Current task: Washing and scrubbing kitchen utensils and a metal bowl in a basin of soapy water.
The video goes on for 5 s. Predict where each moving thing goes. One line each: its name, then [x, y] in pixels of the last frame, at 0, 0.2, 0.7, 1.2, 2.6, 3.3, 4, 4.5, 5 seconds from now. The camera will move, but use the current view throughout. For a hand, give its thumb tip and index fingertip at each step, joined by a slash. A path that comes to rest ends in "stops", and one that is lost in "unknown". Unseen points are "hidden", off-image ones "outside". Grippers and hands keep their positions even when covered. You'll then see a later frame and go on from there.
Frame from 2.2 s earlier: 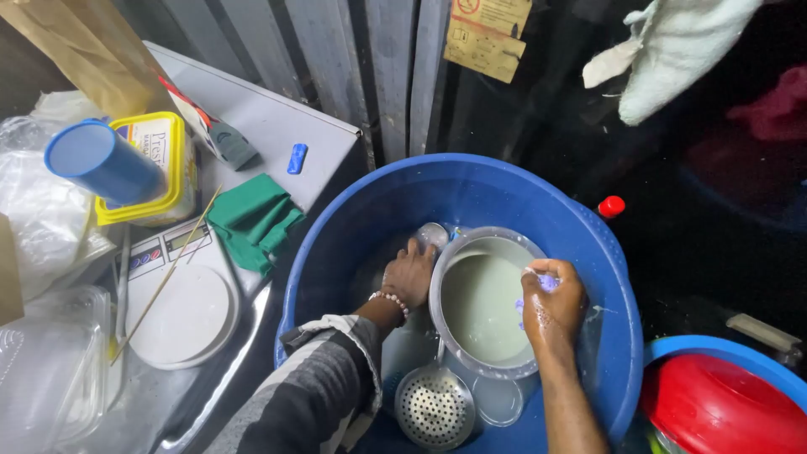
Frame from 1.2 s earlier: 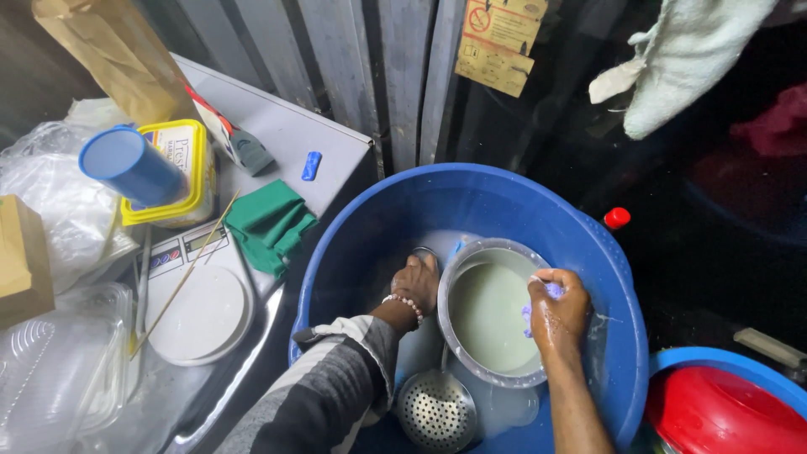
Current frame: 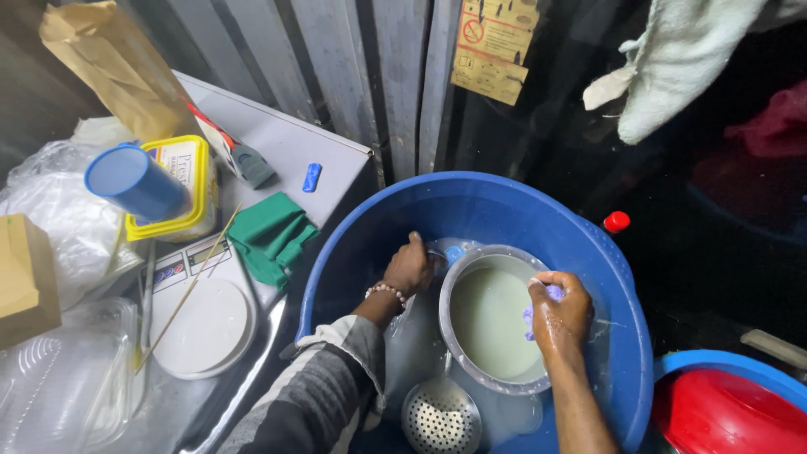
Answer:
small steel ladle: [432, 259] [432, 234] [420, 299] [389, 354] [397, 339] [385, 358] [373, 368] [407, 328] [352, 298]
purple scrubbing cloth: [545, 298] [542, 299] [499, 293] [399, 340] [430, 357] [408, 362] [434, 366] [553, 335] [385, 360]
left hand: [430, 256]/[416, 240] [428, 239]/[430, 228] [422, 325]/[420, 280] [416, 363]/[413, 339] [400, 351]/[389, 299] [399, 341]/[408, 340] [361, 381]/[359, 362] [367, 333]/[369, 345] [356, 335]/[394, 313]
right hand: [529, 282]/[533, 277] [528, 280]/[533, 273] [516, 286]/[515, 265] [400, 353]/[387, 315] [410, 365]/[419, 337] [401, 353]/[397, 326] [426, 346]/[428, 340] [568, 287]/[548, 295] [384, 366]/[379, 339]

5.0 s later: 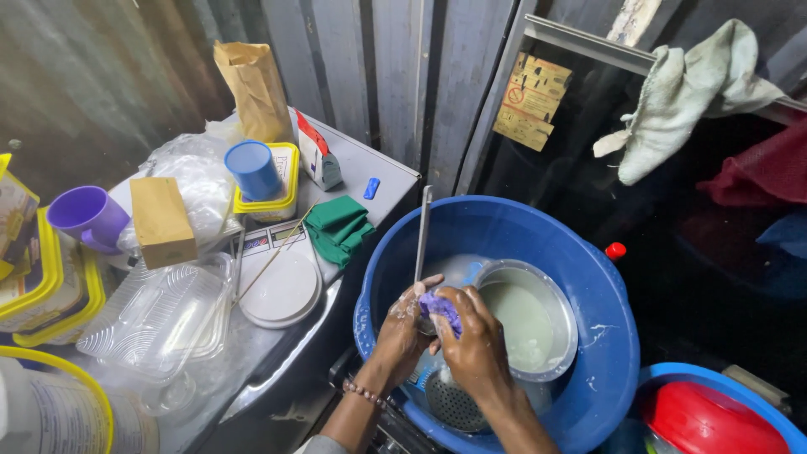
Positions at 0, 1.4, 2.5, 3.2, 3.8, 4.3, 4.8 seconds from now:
small steel ladle: [420, 262] [457, 271] [425, 263] [451, 261] [444, 278] [475, 315] [464, 290]
purple scrubbing cloth: [440, 309] [452, 322] [428, 329] [446, 316] [458, 305] [507, 270] [487, 286]
left hand: [423, 286]/[446, 280] [426, 289]/[441, 292] [415, 286]/[436, 292] [432, 292]/[448, 314] [439, 337]/[442, 329] [447, 359]/[477, 350] [450, 324]/[463, 324]
right hand: [438, 315]/[438, 293] [434, 349]/[428, 325] [433, 350]/[419, 318] [439, 321]/[441, 297] [443, 305]/[455, 291] [505, 251]/[513, 244] [483, 263]/[481, 259]

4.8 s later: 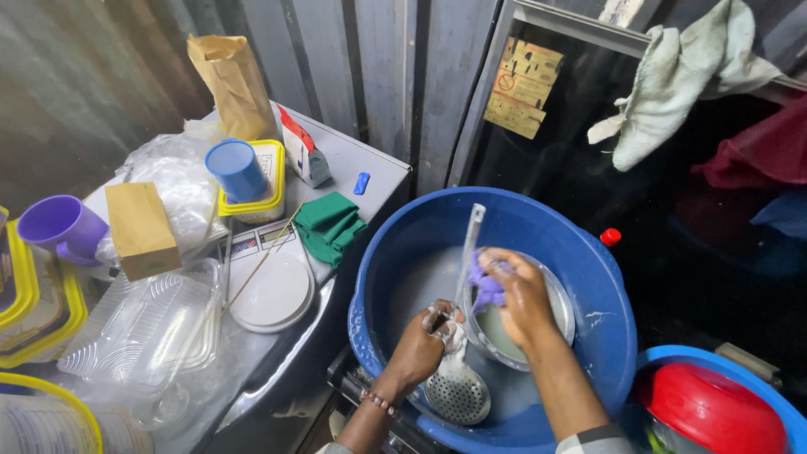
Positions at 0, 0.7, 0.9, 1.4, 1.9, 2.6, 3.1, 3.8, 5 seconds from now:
small steel ladle: [463, 288] [446, 304] [434, 323] [448, 334] [443, 321] [444, 295] [432, 282] [419, 288] [426, 291]
purple scrubbing cloth: [485, 282] [463, 338] [489, 305] [484, 304] [471, 314] [447, 339] [398, 288] [395, 287] [390, 292]
left hand: [450, 323]/[462, 322] [437, 317]/[442, 311] [454, 321]/[454, 308] [449, 314]/[464, 320] [436, 314]/[440, 329] [448, 309]/[459, 294] [398, 298]/[396, 282] [397, 294]/[394, 282] [393, 300]/[388, 284]
right hand: [481, 260]/[478, 255] [455, 311]/[458, 317] [484, 297]/[482, 292] [479, 295]/[478, 286] [467, 300]/[471, 301] [441, 289]/[427, 297] [437, 280]/[427, 290] [426, 300]/[432, 296] [419, 310]/[418, 304]

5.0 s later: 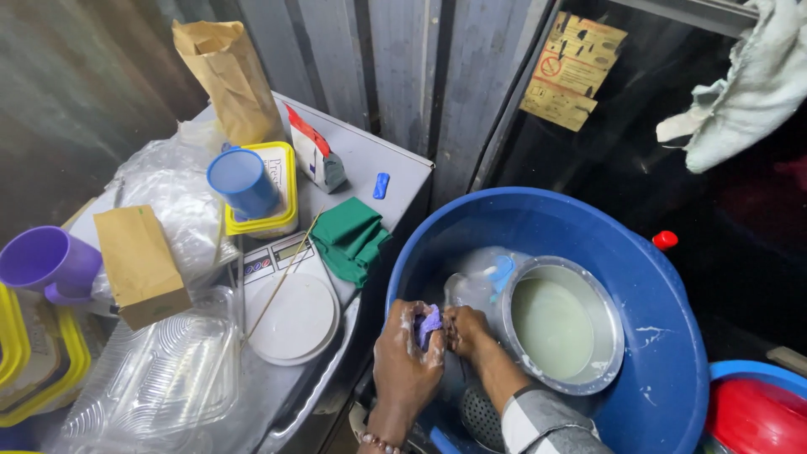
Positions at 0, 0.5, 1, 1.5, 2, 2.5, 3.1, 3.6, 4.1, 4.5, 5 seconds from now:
small steel ladle: [455, 300] [466, 274] [476, 277] [476, 251] [536, 262] [666, 285] [646, 293] [678, 306] outside outside outside
purple scrubbing cloth: [430, 324] [430, 324] [437, 321] [427, 322] [429, 323] [432, 325] [433, 323] [433, 323] [423, 317] [419, 315] [451, 322]
left hand: [434, 333]/[427, 314] [435, 332]/[428, 315] [439, 330]/[435, 312] [436, 329]/[429, 315] [440, 326]/[431, 316] [444, 326]/[435, 319] [445, 330]/[435, 321] [447, 327]/[434, 316] [439, 316]/[424, 307] [435, 314]/[419, 305] [468, 327]/[451, 316]
right hand: [448, 320]/[447, 315] [468, 302]/[474, 304] [459, 308]/[470, 311] [465, 272]/[460, 279] [518, 272]/[504, 265] [616, 281]/[603, 275] [613, 295]/[604, 292] [653, 292]/[644, 287] outside outside [782, 427]/[769, 421]

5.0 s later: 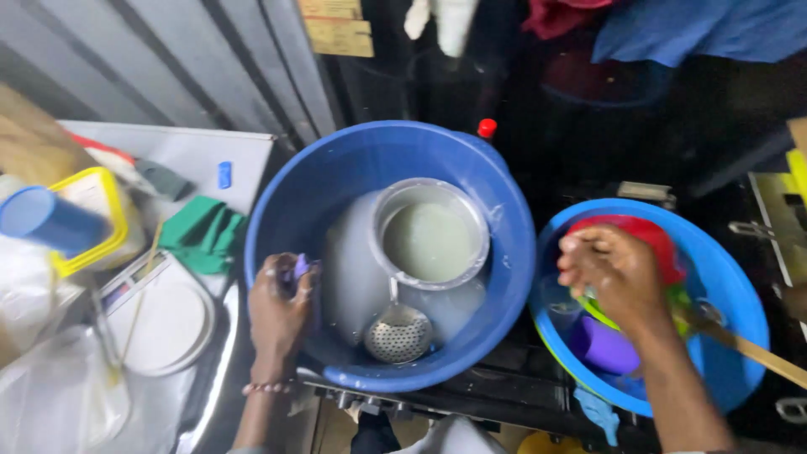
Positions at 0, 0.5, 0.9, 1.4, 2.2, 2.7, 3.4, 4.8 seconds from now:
purple scrubbing cloth: [298, 270] [385, 270] [428, 246] [429, 243] [404, 257] [401, 253] [210, 143] [240, 154]
perforated metal skimmer with yellow handle: [398, 330] [398, 330] [402, 332] [409, 328] [335, 252] [292, 236] [279, 234] [261, 250]
small blue soap bar: [224, 174] [224, 174] [224, 174] [224, 174] [224, 174] [224, 174] [224, 174] [234, 149]
left hand: [312, 268]/[301, 264] [354, 259]/[356, 254] [389, 313]/[387, 318] [400, 303]/[398, 310] [342, 268]/[343, 268] [303, 271]/[299, 251] [304, 259]/[295, 269] [282, 256]/[284, 263]
right hand: [567, 244]/[564, 243] [385, 263]/[370, 244] [422, 209]/[416, 219] [409, 237]/[419, 213] [394, 233]/[402, 224] [392, 257]/[393, 229] [217, 150]/[197, 136] [226, 160]/[229, 145]

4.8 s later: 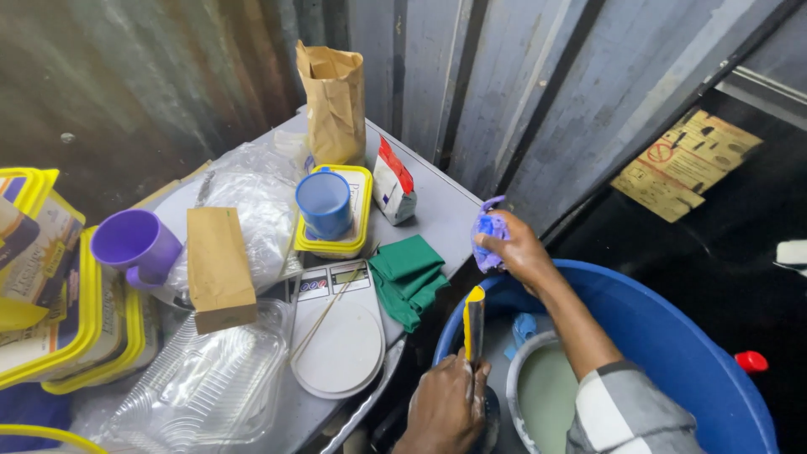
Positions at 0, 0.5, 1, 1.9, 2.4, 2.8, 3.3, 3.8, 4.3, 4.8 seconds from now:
purple scrubbing cloth: [489, 236] [589, 345] [590, 385] [586, 375] [477, 227] [466, 208] [468, 203] [555, 283] [544, 412] [585, 427]
perforated metal skimmer with yellow handle: [474, 353] [470, 366] [473, 367] [473, 365] [487, 344] [497, 340] [494, 336] [475, 343] [537, 368] [587, 434]
small blue soap bar: [485, 227] [605, 345] hidden hidden [471, 226] [451, 215] [449, 229] stops
left hand: [485, 369]/[476, 371] [487, 371]/[482, 377] [489, 374]/[485, 386] [489, 377]/[483, 382] [496, 376]/[483, 374] [502, 369]/[484, 357] [499, 363]/[483, 355] [490, 346]/[477, 341] [550, 340]/[541, 345] [563, 390]/[581, 407]
right hand: [477, 237]/[481, 219] [589, 338]/[576, 315] [585, 364]/[571, 349] [603, 329]/[595, 344] [467, 210]/[465, 211] [477, 208]/[464, 191] [456, 200]/[462, 195] [546, 289]/[546, 265] [543, 420]/[534, 385] [595, 451]/[589, 426]

